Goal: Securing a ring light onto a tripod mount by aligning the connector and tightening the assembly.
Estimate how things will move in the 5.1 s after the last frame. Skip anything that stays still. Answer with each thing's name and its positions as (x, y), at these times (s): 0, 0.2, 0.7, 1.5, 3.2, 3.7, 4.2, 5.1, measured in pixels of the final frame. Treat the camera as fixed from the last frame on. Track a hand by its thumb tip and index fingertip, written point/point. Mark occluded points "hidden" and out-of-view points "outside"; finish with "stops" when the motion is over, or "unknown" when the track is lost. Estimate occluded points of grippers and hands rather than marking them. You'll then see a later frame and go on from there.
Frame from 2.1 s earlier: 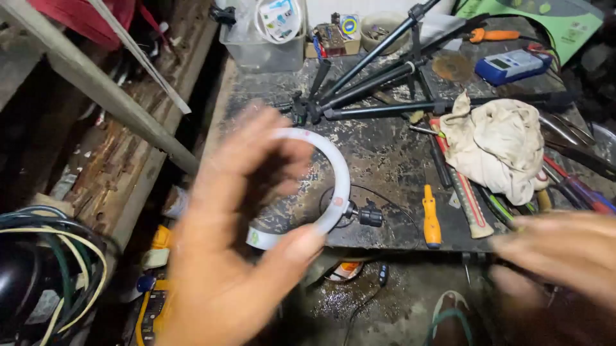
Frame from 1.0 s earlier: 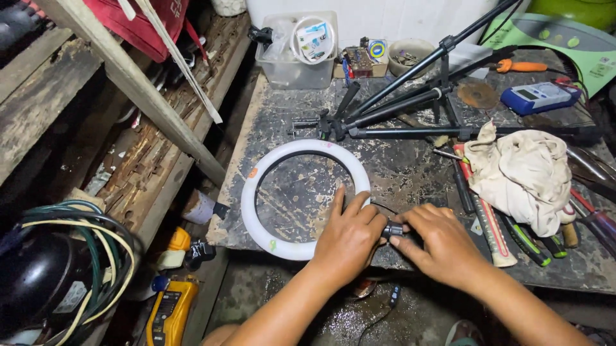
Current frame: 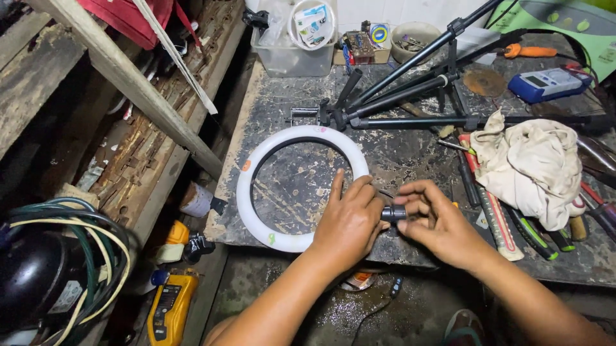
right hand: (400, 229)/(400, 192) (399, 227)/(393, 198) (395, 228)/(390, 195) (390, 223)/(385, 208) unknown

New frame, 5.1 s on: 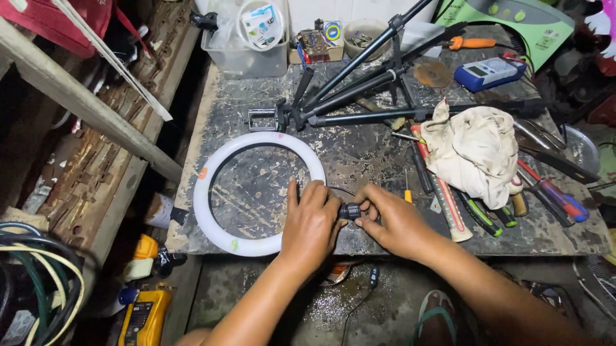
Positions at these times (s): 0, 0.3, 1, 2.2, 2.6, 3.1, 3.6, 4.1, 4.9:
white ring light: (260, 193) (258, 189) (255, 186) (248, 186) stops
round black mount nut: (356, 211) (355, 204) (355, 196) (367, 196) (366, 198) (363, 191) hidden hidden hidden
left hand: (336, 222)/(337, 208) (335, 216)/(338, 203) (336, 206)/(335, 194) (321, 209)/(324, 198) (317, 209)/(323, 196) (326, 211)/(326, 197) stops
right hand: (361, 223)/(359, 204) (355, 214)/(353, 193) (350, 206)/(350, 178) (371, 213)/(364, 189) (368, 215)/(362, 191) (362, 203)/(356, 185) (344, 211)/(341, 197) (353, 206)/(352, 197) (353, 206)/(354, 198)

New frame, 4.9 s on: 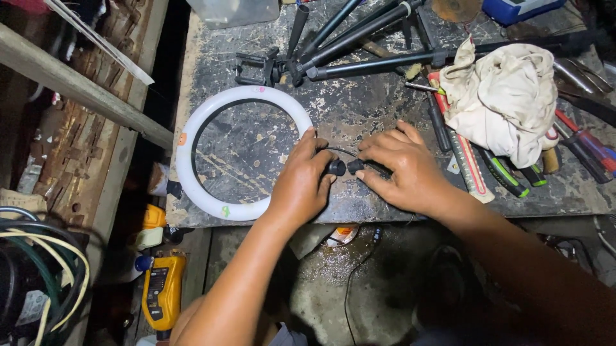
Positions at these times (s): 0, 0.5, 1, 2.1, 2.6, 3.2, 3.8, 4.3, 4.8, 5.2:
white ring light: (246, 153) (245, 153) (246, 152) (244, 153) (244, 153) (243, 152) (247, 150) (249, 147) (257, 147) (251, 139)
small black mount stem: (355, 166) (354, 167) (355, 167) (352, 169) (357, 162) (353, 163) (346, 178) (340, 192) stops
left hand: (331, 177)/(335, 161) (350, 179)/(351, 162) (350, 174)/(348, 163) (349, 177)/(346, 164) (324, 181)/(324, 151) (308, 179)/(291, 137) (310, 177)/(295, 132) (313, 174)/(296, 130) (320, 177)/(304, 132) (314, 165)/(301, 125)
right hand: (361, 172)/(362, 163) (360, 173)/(360, 162) (359, 175)/(362, 164) (358, 176)/(357, 166) (365, 170)/(367, 159) (364, 168)/(363, 159) (332, 170)/(341, 157) (333, 174)/(329, 142) (328, 160)/(339, 138) (334, 162)/(334, 139)

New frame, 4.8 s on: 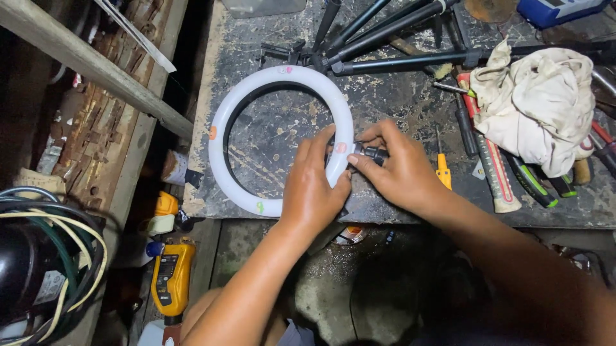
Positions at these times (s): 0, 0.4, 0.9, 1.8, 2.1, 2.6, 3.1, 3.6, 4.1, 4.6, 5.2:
white ring light: (281, 140) (274, 132) (260, 132) (263, 131) (265, 131) (270, 128) (274, 131) (275, 139) (278, 148) (269, 160) (269, 159)
small black mount stem: (363, 191) (363, 191) (330, 210) (412, 143) (395, 155) (372, 157) (374, 158) (385, 159) (382, 155) (379, 158) (387, 158)
left hand: (344, 175)/(330, 127) (337, 162)/(326, 121) (323, 162)/(318, 128) (342, 158)/(347, 139) (344, 159)/(348, 142) (350, 167)/(354, 147) (354, 170)/(358, 150) (343, 168)/(334, 109) (342, 163)/(327, 129) (360, 158)/(340, 141) (355, 159)/(343, 135)
right hand: (353, 158)/(365, 136) (356, 160)/(358, 137) (331, 217)/(331, 208) (417, 150)/(405, 135) (398, 163)/(392, 149) (379, 164)/(374, 150) (367, 173)/(366, 153) (377, 170)/(377, 151) (373, 166)/(371, 149) (373, 169)/(368, 150) (376, 166)/(374, 146)

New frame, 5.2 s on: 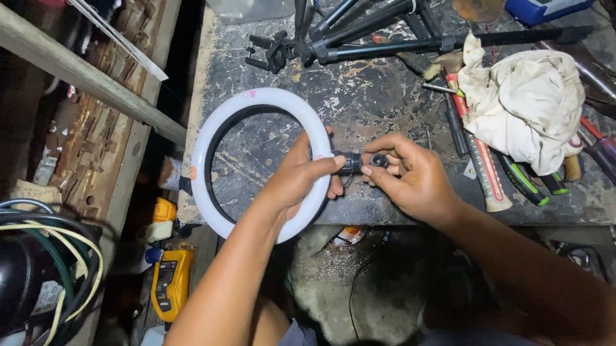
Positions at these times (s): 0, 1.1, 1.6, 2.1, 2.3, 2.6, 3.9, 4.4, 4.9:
small black mount stem: (377, 161) (368, 165) (380, 165) (387, 169) (387, 169) (387, 169) (375, 176) hidden hidden
left hand: (345, 163)/(334, 139) (339, 167)/(330, 140) (340, 167)/(327, 140) (331, 155)/(324, 140) (331, 158)/(325, 142) (330, 162)/(327, 147) (335, 171)/(324, 148) (352, 173)/(328, 144) (345, 167)/(335, 152)
right hand: (367, 169)/(364, 149) (364, 174)/(368, 161) (374, 171)/(360, 157) (363, 169)/(362, 154) (364, 168)/(362, 154) (363, 168)/(362, 156) (351, 182)/(353, 171) (349, 186)/(351, 175) (350, 187)/(355, 181)

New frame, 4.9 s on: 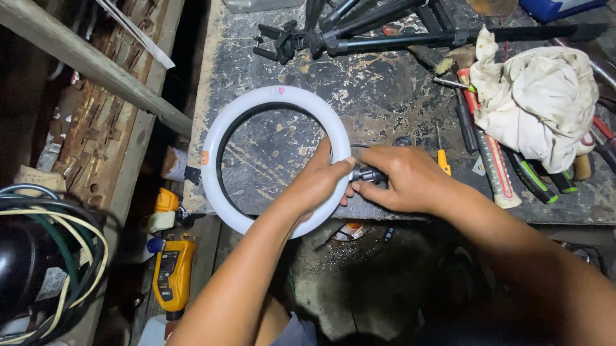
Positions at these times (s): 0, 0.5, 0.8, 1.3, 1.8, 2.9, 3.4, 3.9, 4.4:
white ring light: (276, 161) (275, 155) (275, 165) (267, 158) (266, 148) (268, 154) (269, 157) stops
small black mount stem: hidden hidden hidden (382, 175) (388, 173) (386, 173) (385, 174) (451, 130) (423, 133)
left hand: (355, 160)/(343, 145) (351, 153)/(345, 145) (351, 154)/(345, 151) (347, 159)/(325, 139) (352, 168)/(322, 126) (355, 163)/(321, 125) (360, 161)/(326, 132) (354, 155)/(319, 122) (358, 157)/(319, 134)
right hand: (358, 181)/(364, 175) (352, 185)/(365, 182) (350, 186)/(360, 178) (355, 184)/(356, 163) (361, 179)/(361, 158) (353, 178)/(361, 159) (354, 178)/(358, 156) (425, 134)/(434, 131) (416, 141)/(421, 132)

